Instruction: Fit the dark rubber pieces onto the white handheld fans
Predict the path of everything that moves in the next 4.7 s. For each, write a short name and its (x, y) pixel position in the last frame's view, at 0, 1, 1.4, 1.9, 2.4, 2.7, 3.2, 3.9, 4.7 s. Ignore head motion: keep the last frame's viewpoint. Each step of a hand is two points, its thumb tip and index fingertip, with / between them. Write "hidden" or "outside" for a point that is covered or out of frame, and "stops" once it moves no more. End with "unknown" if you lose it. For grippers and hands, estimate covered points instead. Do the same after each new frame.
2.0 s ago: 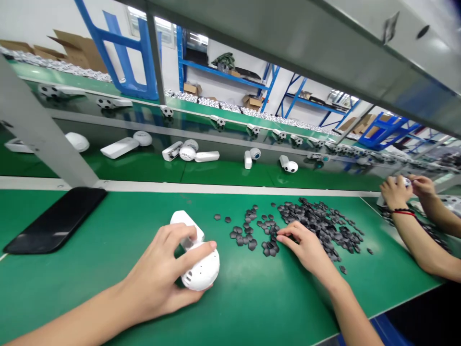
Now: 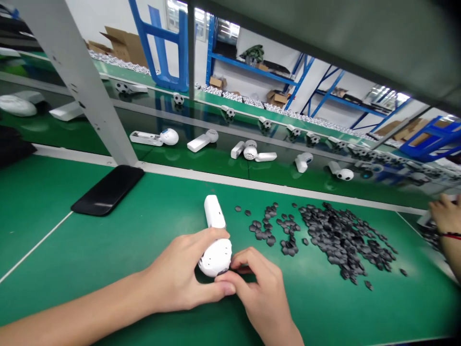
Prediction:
white handheld fan: (215, 240) (194, 229) (199, 233) (204, 229) (222, 229) (229, 230) (214, 228) (217, 240) (234, 232)
left hand: (228, 285)/(229, 244) (218, 245)/(218, 220) (220, 268)/(230, 242) (232, 284)/(234, 251) (224, 260)/(227, 255) (224, 256)/(229, 251) (220, 260)/(217, 210) (223, 279)/(232, 251) (227, 268)/(223, 264)
right hand: (222, 271)/(230, 279) (291, 239)/(289, 243) (227, 266)/(230, 274) (220, 266)/(236, 272) (291, 240)/(284, 241) (298, 234)/(294, 235) (296, 230)/(296, 237) (226, 265)/(233, 272) (303, 224)/(298, 224)

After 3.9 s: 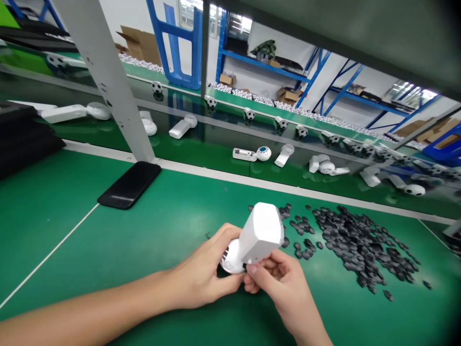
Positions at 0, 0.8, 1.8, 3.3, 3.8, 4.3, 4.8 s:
white handheld fan: (251, 240) (275, 234) (269, 228) (245, 175) (259, 140) stops
white handheld fan: (148, 123) (148, 123) (148, 123) (148, 123) (148, 123) (269, 145) (247, 271)
dark rubber piece: hidden hidden hidden (267, 271) (263, 267) (259, 262) (255, 257)
left hand: (241, 277)/(250, 250) (246, 267)/(240, 262) (249, 258)/(246, 253) (228, 188)/(221, 195) (224, 145)/(222, 138) (276, 147)/(271, 130) (263, 242)/(259, 231)
right hand: (245, 263)/(251, 271) (319, 228)/(313, 226) (310, 225)/(305, 222) (268, 271)/(274, 290) unknown

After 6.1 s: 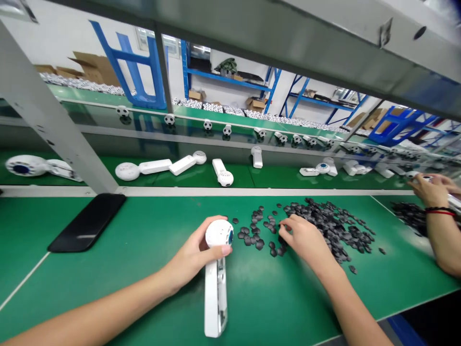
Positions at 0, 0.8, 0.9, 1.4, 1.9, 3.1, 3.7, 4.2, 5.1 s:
white handheld fan: (218, 269) (221, 253) (224, 253) (204, 244) (203, 245) (220, 278) (218, 288) (212, 291) (206, 277)
dark rubber piece: hidden hidden hidden hidden hidden (254, 283) (248, 293) hidden hidden
left hand: (232, 248)/(227, 225) (241, 278)/(230, 229) (243, 275)/(233, 229) (220, 212)/(222, 207) (219, 220)/(220, 211) (227, 301)/(233, 251) (229, 320)/(247, 274) (208, 323)/(239, 308) (216, 321)/(221, 304)
right hand: (283, 225)/(280, 226) (230, 267)/(237, 282) (231, 265)/(238, 280) (286, 237)/(284, 237) (289, 226)/(289, 231) (254, 282)/(246, 284) (238, 302)/(251, 314) (282, 270)/(267, 268) (238, 231)/(239, 209)

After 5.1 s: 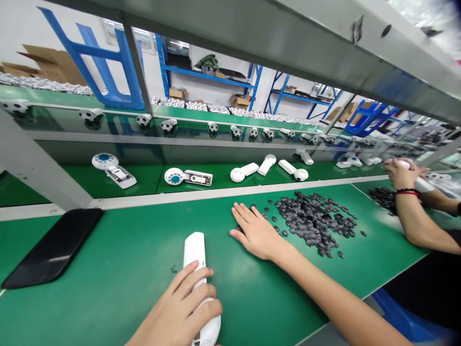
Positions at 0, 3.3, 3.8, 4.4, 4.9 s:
white handheld fan: (200, 288) (221, 209) (221, 209) (205, 253) (191, 253)
pile of dark rubber pieces: (311, 220) (284, 226) (284, 228) (307, 222) (309, 222)
right hand: (231, 233)/(231, 210) (323, 200)/(316, 191) (315, 204)/(311, 204) (290, 197)/(293, 206) (244, 205)/(244, 216)

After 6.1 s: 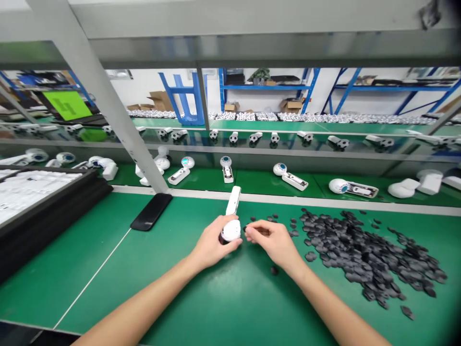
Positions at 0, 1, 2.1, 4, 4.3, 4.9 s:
white handheld fan: (232, 216) (232, 217) (230, 217) (183, 201) (187, 182) (221, 171)
white handheld fan: (107, 167) (107, 167) (107, 167) (107, 167) (107, 167) (191, 170)
dark rubber piece: (244, 229) (239, 243) hidden hidden hidden hidden
left hand: (239, 241)/(237, 220) (245, 250)/(244, 234) (236, 245)/(234, 229) (201, 207)/(198, 208) (199, 193)/(198, 193) (199, 164)/(194, 162)
right hand: (247, 229)/(245, 231) (238, 243)/(248, 252) (252, 229)/(252, 236) unknown

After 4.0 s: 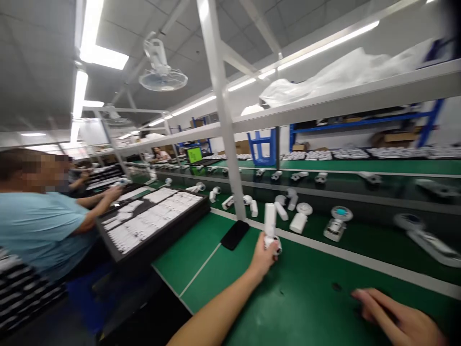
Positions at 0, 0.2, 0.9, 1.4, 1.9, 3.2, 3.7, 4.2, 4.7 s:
white handheld fan: (271, 229) (274, 214) (304, 209) stops
white handheld fan: (251, 204) (251, 204) (273, 203) (302, 251) (297, 242) (307, 239) (322, 244) (325, 240) (329, 235)
left hand: (282, 240)/(277, 240) (278, 227)/(276, 227) (277, 200)/(271, 198) (292, 267)/(288, 244) (301, 270)/(304, 241) (329, 272)/(326, 266) (328, 270)/(324, 265) unknown

